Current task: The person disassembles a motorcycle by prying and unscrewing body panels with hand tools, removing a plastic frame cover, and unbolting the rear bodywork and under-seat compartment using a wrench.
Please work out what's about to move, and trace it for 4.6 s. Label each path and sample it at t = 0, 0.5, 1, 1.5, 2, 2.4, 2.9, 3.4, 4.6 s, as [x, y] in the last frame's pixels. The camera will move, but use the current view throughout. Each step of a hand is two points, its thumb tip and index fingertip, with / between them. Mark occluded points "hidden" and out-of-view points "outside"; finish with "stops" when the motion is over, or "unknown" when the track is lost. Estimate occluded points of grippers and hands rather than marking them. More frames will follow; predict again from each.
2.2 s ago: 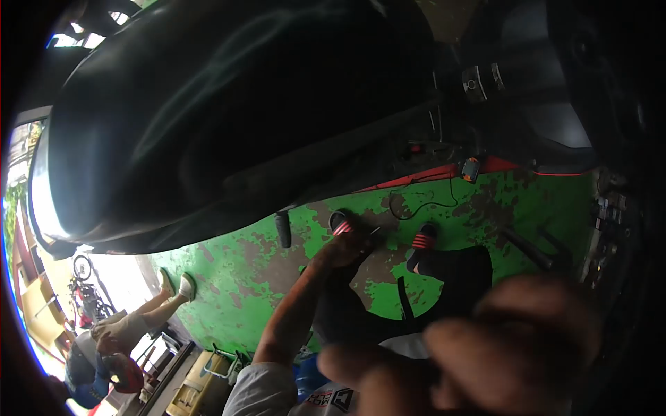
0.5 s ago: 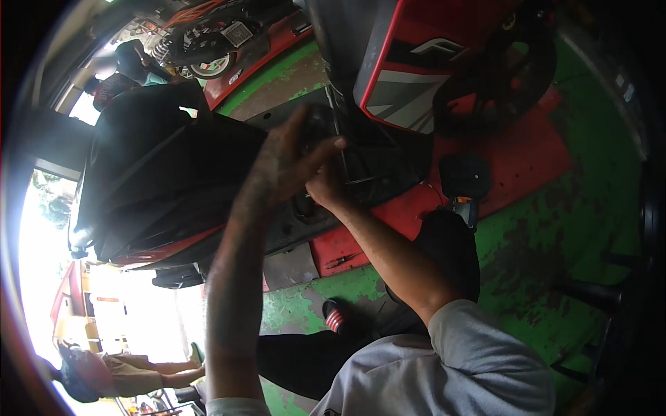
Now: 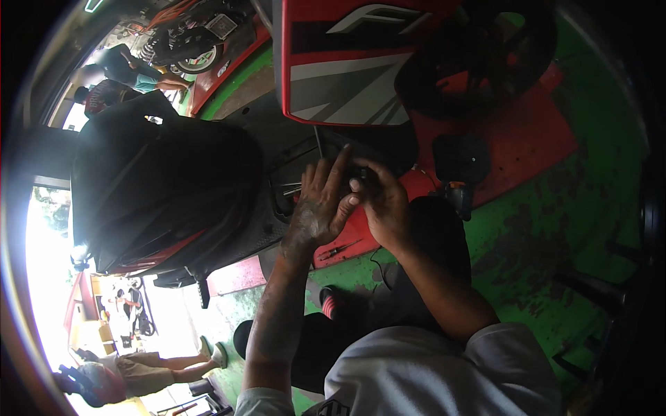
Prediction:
screwdriver with translucent dark handle: [357, 175] [319, 157] [317, 161] [319, 159] [312, 160] [303, 156] [309, 158] [300, 151] [318, 150]
left hand: [361, 194]/[341, 151] [275, 164]/[286, 163] [278, 166]/[286, 167] [277, 165]/[286, 167] [277, 166]/[286, 167] [274, 165]/[283, 164] [276, 166]/[285, 163] [277, 155]/[282, 144] [294, 169]/[296, 160]
right hand: [353, 187]/[355, 162] [339, 163]/[335, 155] [346, 160]/[336, 155] [345, 158]/[338, 162] [336, 151]/[339, 161] [317, 139]/[331, 133] [330, 154]/[328, 138] [327, 142]/[317, 133] [335, 150]/[336, 137]

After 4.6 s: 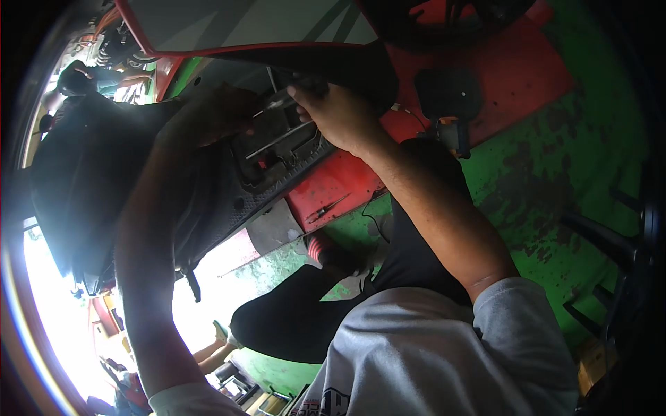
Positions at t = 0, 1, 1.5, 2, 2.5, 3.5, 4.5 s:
screwdriver with translucent dark handle: [275, 103] [266, 98] [261, 99] [241, 87] [158, 83] [141, 120] [101, 152]
curved black plastic frame cover: hidden hidden hidden hidden [191, 147] [161, 146] [131, 140]
left hand: [251, 130]/[253, 120] [247, 128]/[251, 114] [243, 128]/[238, 118] [233, 125]/[234, 115] [186, 131]/[180, 123] [156, 156]/[146, 150] [136, 169]/[133, 161]
right hand: [293, 98]/[293, 83] [279, 87]/[277, 84] [275, 80]/[271, 86] [250, 120]/[238, 107] [218, 143]/[219, 138] [215, 148]/[212, 134] [228, 114]/[223, 115]

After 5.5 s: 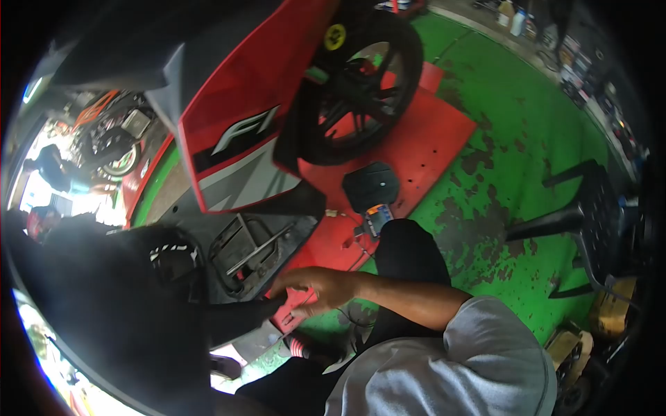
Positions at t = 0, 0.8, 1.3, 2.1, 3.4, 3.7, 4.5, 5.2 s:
screwdriver with translucent dark handle: hidden [431, 284] [303, 295] [266, 303] [253, 310] [247, 314] [233, 315] [172, 340]
curved black plastic frame cover: [224, 320] [460, 213] [425, 163] [423, 151] stops
multimeter test probes with leads: [293, 310] [293, 310] [293, 310] [293, 310] [293, 310] [300, 295] hidden hidden
left hand: [192, 349]/[180, 331] [361, 290]/[386, 262] [273, 314]/[278, 304] [246, 328]/[244, 319] [243, 332]/[243, 321] [240, 334]/[240, 324] [233, 330]/[232, 317] [192, 353]/[202, 348]
right hand: [291, 308]/[274, 289] [433, 268]/[428, 260] [419, 184]/[420, 187] [383, 206]/[382, 190] [365, 271]/[356, 278] [340, 273]/[332, 271] [338, 200]/[339, 182] [188, 291]/[181, 270]

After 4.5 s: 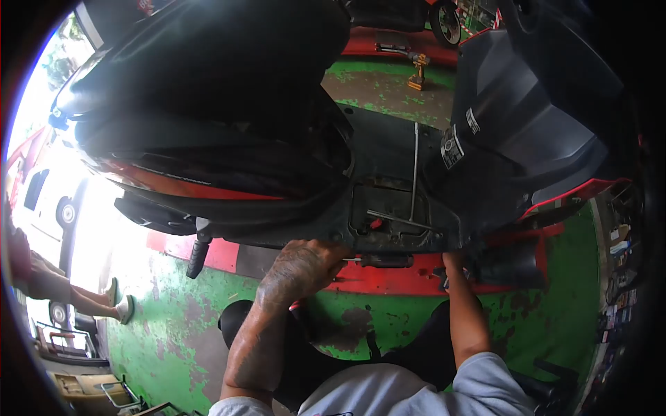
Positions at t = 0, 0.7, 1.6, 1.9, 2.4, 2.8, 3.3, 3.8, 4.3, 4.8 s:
screwdriver with translucent dark handle: [379, 260] [351, 235] [344, 314] [206, 320] [304, 256] [290, 277] stops
black hinged motorcycle seat: [208, 62] [208, 62] [208, 62] [208, 62] [208, 62] [208, 62] [120, 53] hidden hidden hidden
left hand: [339, 265]/[350, 253] [321, 262]/[320, 262] [307, 336]/[298, 329] [247, 332]/[256, 317] [306, 275]/[301, 265] [287, 297]/[286, 296] [72, 80]/[89, 109] unknown
right hand: [444, 238]/[456, 228] [336, 191]/[344, 168] [337, 174]/[334, 163] [334, 174]/[332, 161] [354, 206]/[357, 190] [365, 205]/[366, 208] [391, 414]/[396, 402] [409, 391]/[417, 382] [339, 270]/[345, 265] [414, 362]/[420, 360]

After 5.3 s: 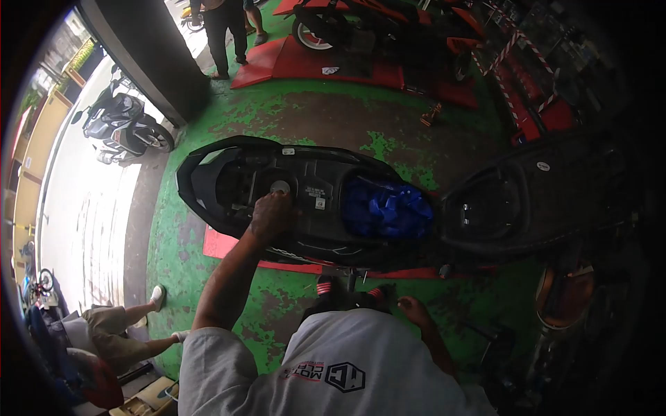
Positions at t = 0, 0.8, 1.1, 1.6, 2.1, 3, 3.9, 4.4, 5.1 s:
black plastic fuel tank cover: [310, 192] [310, 192] [310, 192] [310, 192] [310, 192] [306, 191] [226, 112] [376, 232] [363, 315]
left hand: [299, 214]/[286, 205] [262, 181]/[252, 177] [261, 180]/[254, 177] [260, 180]/[252, 177] [264, 175]/[256, 176] [261, 186]/[253, 170] [226, 202]/[220, 210] [225, 198]/[220, 204] [351, 320]/[348, 313]
right hand: [400, 304]/[401, 301] [407, 323]/[408, 320] [412, 307]/[414, 302] [415, 343]/[414, 342] [358, 248]/[366, 227] [284, 230]/[284, 208] [227, 164]/[247, 149] [364, 282]/[386, 259] [372, 343]/[376, 331]

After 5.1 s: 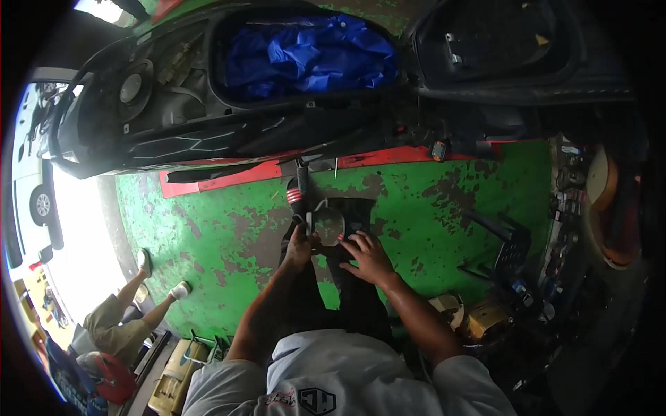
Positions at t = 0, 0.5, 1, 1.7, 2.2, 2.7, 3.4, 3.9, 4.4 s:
metal T-handle socket wrench: hidden hidden [414, 98] [435, 105] [370, 251] [103, 185] [143, 119] [124, 87] [96, 81]
left hand: [314, 233]/[309, 223] [245, 180]/[242, 176] [351, 206]/[346, 206] [447, 135]/[451, 126] [351, 306]/[350, 291] [36, 238]/[51, 215] [55, 137]/[68, 129] unknown
right hand: [342, 266]/[346, 246] [376, 258]/[380, 254] [366, 300]/[368, 300] [379, 343]/[378, 336] [419, 284]/[420, 280] [348, 149]/[358, 122] [318, 153]/[338, 116] [317, 142]/[325, 113] [321, 134]/[328, 116]

